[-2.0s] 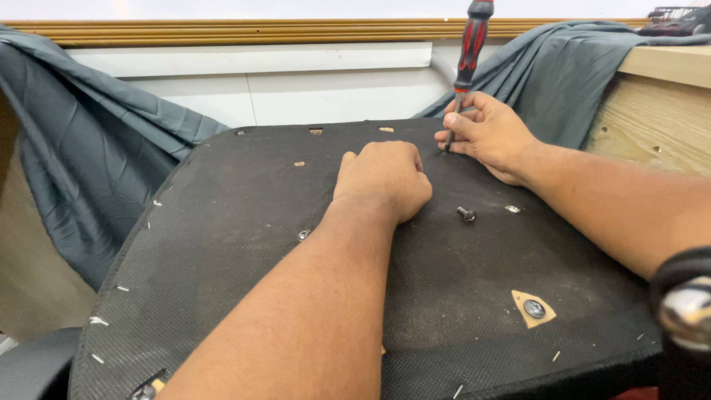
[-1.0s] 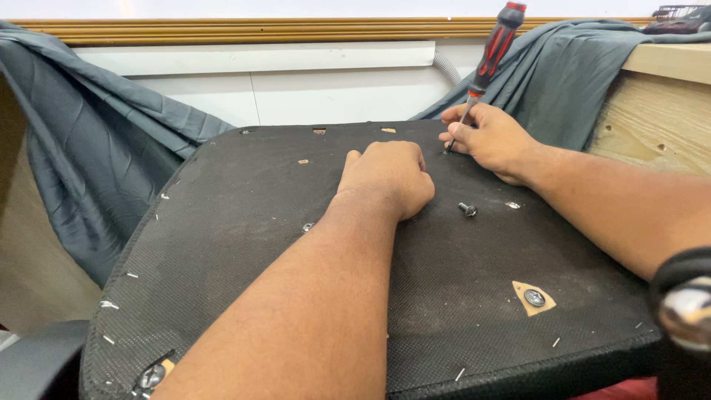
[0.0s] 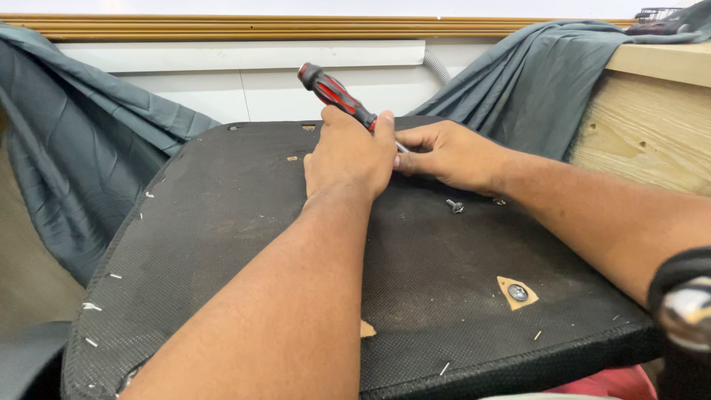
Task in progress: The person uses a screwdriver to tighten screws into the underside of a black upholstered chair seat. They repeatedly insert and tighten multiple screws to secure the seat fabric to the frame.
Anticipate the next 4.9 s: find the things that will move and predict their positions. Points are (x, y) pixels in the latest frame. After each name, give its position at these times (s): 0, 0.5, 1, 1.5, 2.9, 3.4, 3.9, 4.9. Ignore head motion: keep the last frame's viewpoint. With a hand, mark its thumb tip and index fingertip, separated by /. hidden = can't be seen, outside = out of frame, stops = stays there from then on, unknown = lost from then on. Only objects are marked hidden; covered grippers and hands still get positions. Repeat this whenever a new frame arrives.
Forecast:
red and black screwdriver: (355, 111) (373, 126) (375, 126) (410, 99) (497, 86) (517, 78) (543, 77) (504, 101)
left hand: (387, 117)/(338, 122) (375, 163)/(357, 142) (370, 166)/(357, 145) (413, 118)/(395, 128) (487, 182)/(462, 183) (500, 181)/(481, 168) (484, 178)/(484, 174) (398, 174)/(389, 166)
right hand: (394, 160)/(377, 155) (440, 155)/(435, 146) (453, 156)/(439, 150) (444, 130)/(420, 130) (488, 133)/(474, 126) (488, 114)/(485, 109) (501, 125)/(513, 104) (475, 144)/(482, 127)

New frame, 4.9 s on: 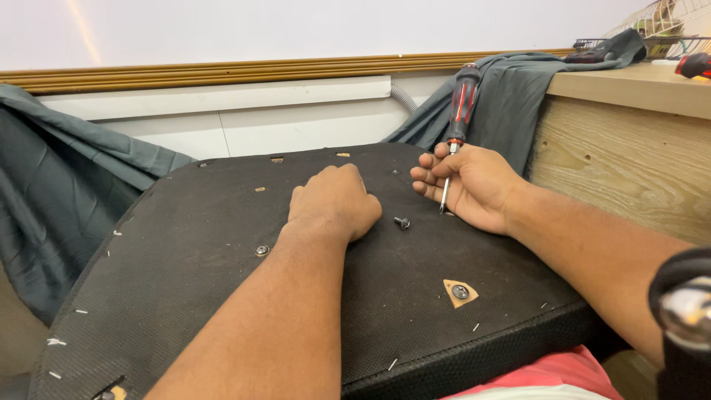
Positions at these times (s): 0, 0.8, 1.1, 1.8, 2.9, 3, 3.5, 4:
red and black screwdriver: (457, 131) (474, 125) (480, 129) (486, 120) (455, 123) (453, 122) stops
dark metal bolt: (401, 222) (451, 205) (458, 214) hidden hidden hidden hidden hidden
left hand: (366, 202)/(358, 194) (443, 202)/(437, 192) (452, 206)/(456, 200) (460, 210)/(443, 214) (462, 213)/(441, 207) (461, 211)/(442, 209) (444, 211)/(438, 206) (452, 207)/(446, 201)
right hand: (435, 170)/(440, 155) (449, 168)/(454, 148) (451, 170)/(459, 150) (454, 167)/(463, 142) (439, 150)/(432, 148) (442, 143)/(426, 150) (442, 141)/(426, 156) (439, 153)/(418, 162)

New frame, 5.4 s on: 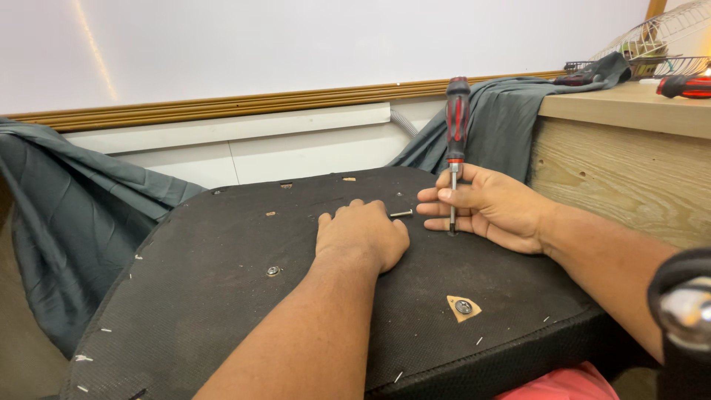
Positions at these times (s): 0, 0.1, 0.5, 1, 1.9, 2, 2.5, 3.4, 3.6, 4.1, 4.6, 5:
red and black screwdriver: (455, 149) (455, 149) (453, 149) (448, 150) (450, 147) (444, 149) (457, 150) (443, 152) (437, 150) (441, 151) (435, 130) (380, 142)
silver screw: (401, 213) (400, 213) (406, 215) (413, 213) (417, 223) hidden hidden hidden hidden hidden hidden (279, 267)
left hand: (395, 225)/(378, 220) (394, 225)/(376, 221) (394, 224)/(387, 211) (414, 231)/(410, 226) (418, 234)/(413, 222) (420, 232)/(414, 225) (419, 231)/(416, 234) (400, 222)/(410, 226) (397, 222)/(409, 224) (395, 224)/(406, 228) (370, 228)/(370, 223) (296, 250)/(277, 251)
right hand: (441, 190)/(439, 186) (451, 189)/(433, 184) (438, 202)/(437, 191) (440, 205)/(433, 194) (448, 200)/(439, 190) (444, 202)/(439, 192) (451, 194)/(438, 190) (438, 192)/(430, 193) (431, 193)/(434, 193) (435, 192)/(425, 194) (418, 177)/(412, 173) (364, 192)/(360, 186)

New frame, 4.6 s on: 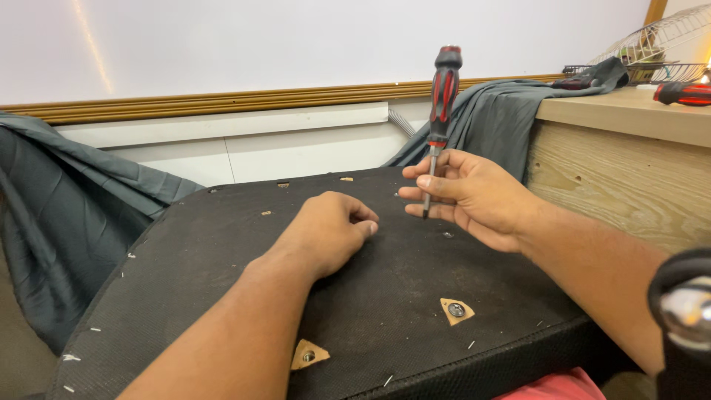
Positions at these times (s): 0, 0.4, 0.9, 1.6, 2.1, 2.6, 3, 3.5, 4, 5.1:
red and black screwdriver: (438, 129) (382, 140) (346, 121) (323, 153) (310, 160) (293, 154) (297, 154) (279, 154) (283, 157) (289, 155)
silver screw: hidden (278, 265) (278, 250) hidden hidden hidden hidden hidden hidden hidden
left hand: (371, 228)/(371, 222) (296, 248)/(277, 249) (279, 229)/(268, 227) (298, 247)/(283, 249) (294, 260)/(274, 265) (295, 253)/(276, 267) (293, 255)/(268, 268) (302, 260)/(276, 261) (300, 264)/(266, 272) (302, 256)/(275, 264)
right hand: (420, 177)/(414, 172) (365, 190)/(361, 184) (329, 175)/(325, 170) (297, 205)/(285, 194) (286, 215)/(279, 206) (278, 215)/(268, 204) (277, 212)/(268, 202) (275, 209)/(259, 217) (276, 209)/(257, 218) (275, 212)/(268, 227)

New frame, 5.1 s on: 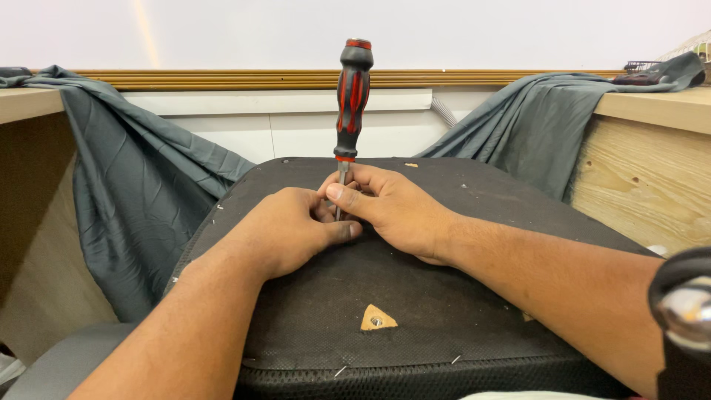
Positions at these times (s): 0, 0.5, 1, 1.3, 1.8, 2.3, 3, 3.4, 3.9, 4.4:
red and black screwdriver: (348, 133) (356, 138) (388, 137) (391, 140) (399, 137) (420, 138) (426, 149) (429, 152) (366, 157) (399, 171)
dark metal bolt: hidden hidden hidden hidden hidden (339, 196) hidden hidden (352, 212) (352, 212)
silver screw: hidden (318, 234) hidden hidden hidden (382, 256) (404, 233) (375, 236) (339, 240) (338, 240)
left hand: (351, 233)/(324, 239) (328, 208)/(335, 225) (341, 242)/(330, 239) (341, 236)/(332, 234) (345, 211)/(320, 214) (341, 203)/(331, 189) (416, 257)/(377, 233) (401, 227)/(391, 222) (341, 229)/(331, 238) (308, 219)/(291, 194)
right hand: (331, 188)/(322, 202) (338, 184)/(325, 197) (357, 166)/(342, 188) (361, 165)/(349, 187) (367, 164)/(353, 187) (390, 159)/(376, 180) (396, 159)/(382, 172) (402, 157)/(386, 169) (389, 168)/(377, 193) (419, 156)/(447, 195)

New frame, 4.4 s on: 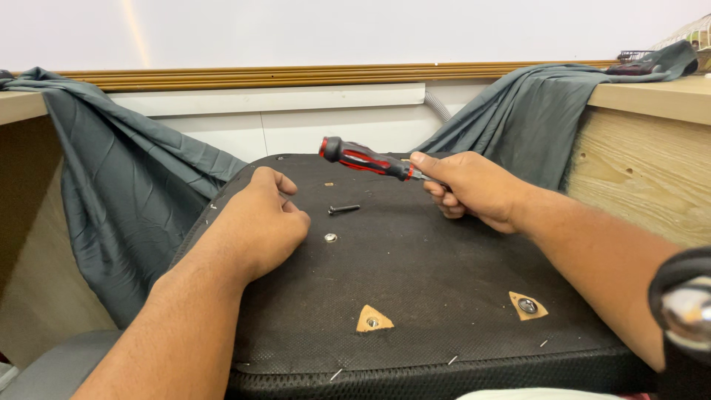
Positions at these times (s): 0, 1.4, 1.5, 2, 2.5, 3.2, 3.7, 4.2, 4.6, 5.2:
red and black screwdriver: (391, 168) (379, 212) (377, 194) (406, 150) (386, 201) (395, 164) (415, 131) (394, 160) (391, 157) (389, 156)
dark metal bolt: (343, 209) (343, 209) (343, 209) (343, 209) (343, 209) (347, 210) (340, 194) (335, 182) (332, 173) (336, 172)
left hand: (299, 218)/(282, 193) (283, 211)/(285, 195) (286, 210)/(287, 192) (287, 207)/(288, 195) (287, 209)/(288, 198) (339, 225)/(329, 214) (387, 212)/(364, 212) (364, 187)/(352, 187) (325, 158)/(316, 172) (328, 153)/(322, 159)
right hand: (410, 152)/(439, 191) (405, 191)/(439, 216) (403, 180)/(424, 213) (416, 152)/(433, 184) (403, 192)/(441, 218) (417, 162)/(433, 198) (433, 147)/(434, 174) (419, 167)/(425, 193) (419, 164)/(424, 192) (420, 167)/(417, 191)

